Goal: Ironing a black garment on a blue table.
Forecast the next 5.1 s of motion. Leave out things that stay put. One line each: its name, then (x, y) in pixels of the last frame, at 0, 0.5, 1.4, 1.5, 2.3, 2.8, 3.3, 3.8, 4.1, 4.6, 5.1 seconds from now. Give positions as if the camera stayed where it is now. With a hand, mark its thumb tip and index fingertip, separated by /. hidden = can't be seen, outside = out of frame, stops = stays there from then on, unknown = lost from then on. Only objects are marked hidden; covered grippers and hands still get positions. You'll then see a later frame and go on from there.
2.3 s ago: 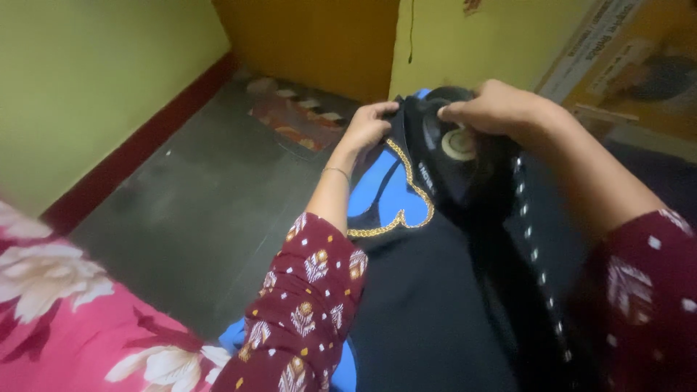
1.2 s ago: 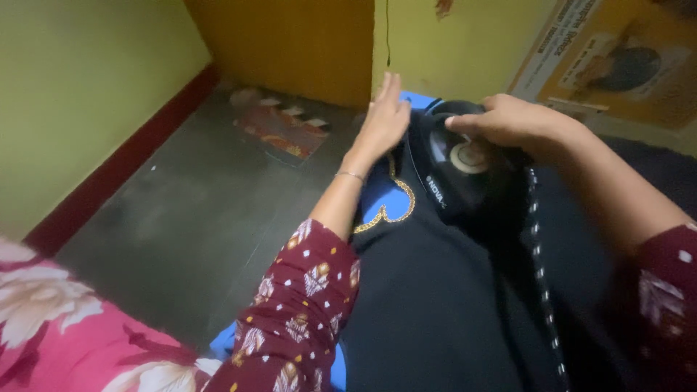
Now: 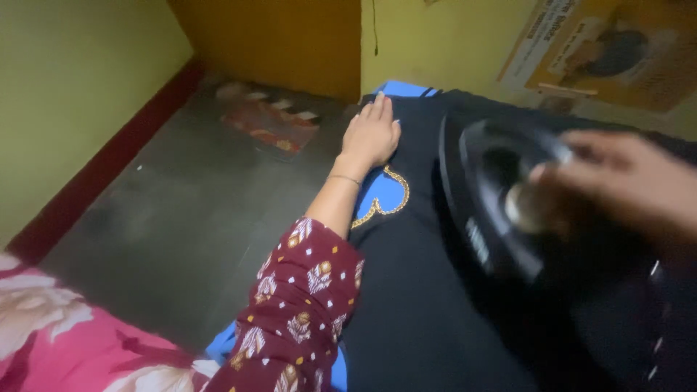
black electric iron: (523, 207) (473, 210) (495, 143) (489, 138) (496, 133) (570, 206) (513, 141) (548, 127) (589, 152) (547, 186) (498, 130)
left hand: (396, 123)/(385, 98) (434, 98)/(425, 94) (422, 141)/(414, 112) (421, 142)/(416, 112) (433, 123)/(428, 93) (435, 121)/(434, 92) (447, 129)/(448, 95) (436, 119)/(430, 93) stops
right hand: (540, 168)/(539, 170) (465, 172)/(481, 166) (493, 104)/(502, 113) (487, 100)/(496, 111) (494, 92)/(501, 103) (571, 161)/(571, 169) (510, 101)/(512, 109) (551, 84)/(552, 88) (599, 108)/(598, 119) (549, 143)/(549, 152) (498, 90)/(505, 92)

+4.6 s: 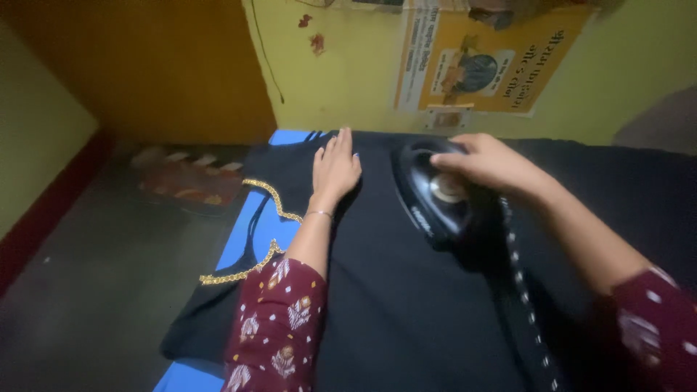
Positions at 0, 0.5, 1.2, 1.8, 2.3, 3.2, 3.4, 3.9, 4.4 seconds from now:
black electric iron: (444, 194) (403, 154) (512, 157) (492, 292) (488, 238) (517, 198) (496, 171) (545, 172) (503, 165)
left hand: (355, 156)/(345, 130) (354, 154)/(345, 131) (379, 160)/(372, 139) (402, 164)/(399, 145) (399, 228)/(393, 198) (449, 202)/(438, 175) (438, 202)/(426, 174) (432, 190)/(423, 162) (433, 157)/(426, 134)
right hand: (435, 160)/(441, 166) (394, 124)/(402, 123) (515, 125)/(518, 128) (475, 258)/(481, 249) (481, 206)/(484, 212) (517, 165)/(519, 168) (498, 139)/(505, 143) (547, 136)/(563, 143) (504, 132)/(514, 132)

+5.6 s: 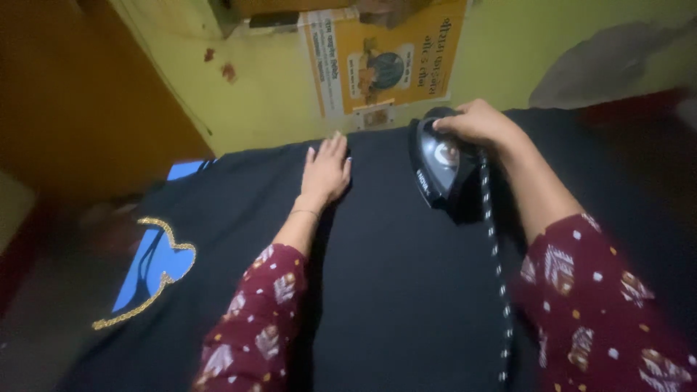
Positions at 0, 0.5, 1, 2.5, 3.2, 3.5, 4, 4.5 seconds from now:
black electric iron: (446, 159) (478, 290) (515, 235) outside outside (663, 358) (534, 243) (499, 159)
left hand: (344, 159)/(336, 134) (353, 158)/(348, 140) (412, 213)/(405, 185) (528, 293)/(525, 247) (478, 289)/(474, 242) (466, 283)/(464, 237) (436, 196)/(432, 168) (438, 199)/(430, 170)
right hand: (437, 126)/(452, 125) (457, 255)/(453, 243) (507, 202)/(512, 198) outside outside (648, 333)/(625, 296) (525, 214)/(520, 201) (492, 129)/(502, 125)

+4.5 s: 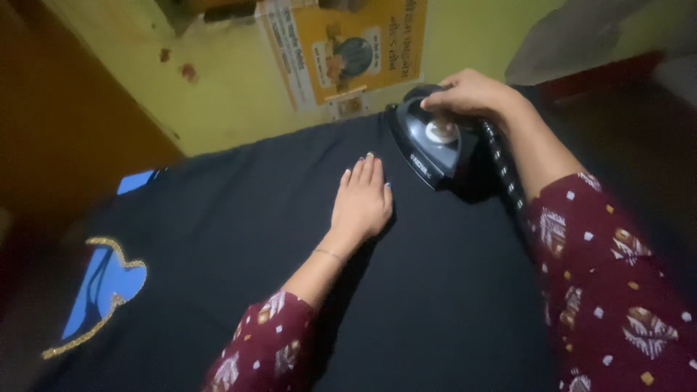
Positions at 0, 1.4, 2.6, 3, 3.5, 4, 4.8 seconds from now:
black electric iron: (440, 137) (494, 135) (546, 129) (560, 139) (595, 112) (551, 237) (569, 187)
left hand: (387, 188)/(375, 160) (432, 160)/(420, 134) (429, 161)/(417, 134) (433, 161)/(419, 135) (431, 161)/(418, 134) (426, 162)/(415, 136) (421, 160)/(412, 134)
right hand: (426, 109)/(437, 102) (484, 103)/(493, 99) (543, 89)/(552, 95) (555, 101)/(564, 106) (595, 66)/(619, 60) (550, 206)/(551, 178) (565, 147)/(569, 152)

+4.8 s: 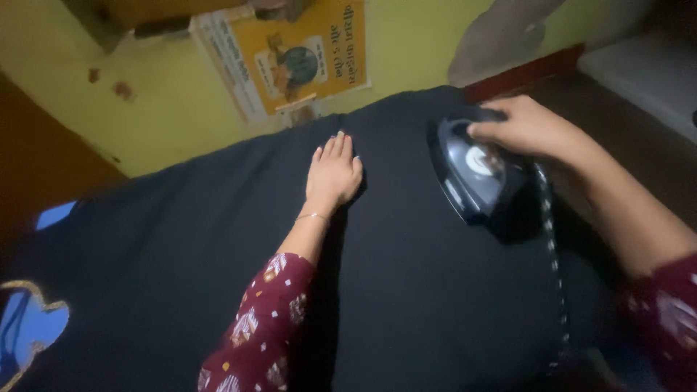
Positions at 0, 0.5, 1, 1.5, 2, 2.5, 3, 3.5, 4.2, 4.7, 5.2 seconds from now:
black electric iron: (482, 167) (497, 198) (490, 210) (475, 160) (461, 143) (527, 254) (448, 187) (476, 267) (625, 243) (582, 291) (565, 265)
left hand: (356, 159)/(346, 136) (394, 121)/(385, 116) (431, 92)/(427, 89) (419, 98)/(416, 106) (411, 145)/(410, 116) (407, 154)/(407, 130) (358, 159)/(356, 141) (345, 150)/(350, 136) (459, 234)/(453, 198) (433, 217)/(425, 183) (436, 238)/(426, 193)
right hand: (472, 132)/(478, 136) (490, 162)/(488, 160) (486, 178)/(492, 154) (472, 124)/(470, 120) (457, 108)/(460, 103) (519, 219)/(518, 216) (443, 159)/(438, 146) (462, 249)/(443, 217) (632, 214)/(620, 185) (581, 261)/(578, 222) (563, 239)/(556, 206)

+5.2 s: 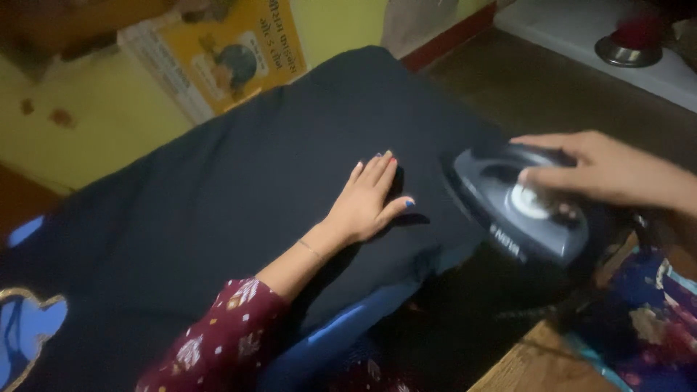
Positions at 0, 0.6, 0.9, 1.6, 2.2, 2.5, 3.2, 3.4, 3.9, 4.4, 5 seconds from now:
black electric iron: (524, 207) (425, 151) (482, 133) (562, 307) (597, 356) (588, 360) (603, 372) (604, 373) (607, 381) hidden hidden
left hand: (406, 201)/(392, 161) (353, 170)/(328, 144) (355, 170)/(328, 142) (342, 173)/(324, 150) (446, 184)/(446, 140) (430, 190)/(432, 151) (436, 200)/(441, 161) (440, 203)/(445, 163) (439, 223)/(434, 182) (344, 344)/(341, 276) outside
right hand: (519, 182)/(511, 155) (414, 127)/(406, 116) (476, 101)/(475, 92) (569, 312)/(573, 303) outside/(604, 386) outside/(600, 382) outside/(627, 390) outside/(641, 383) (600, 378)/(658, 353) (451, 301)/(453, 288) outside/(187, 386)

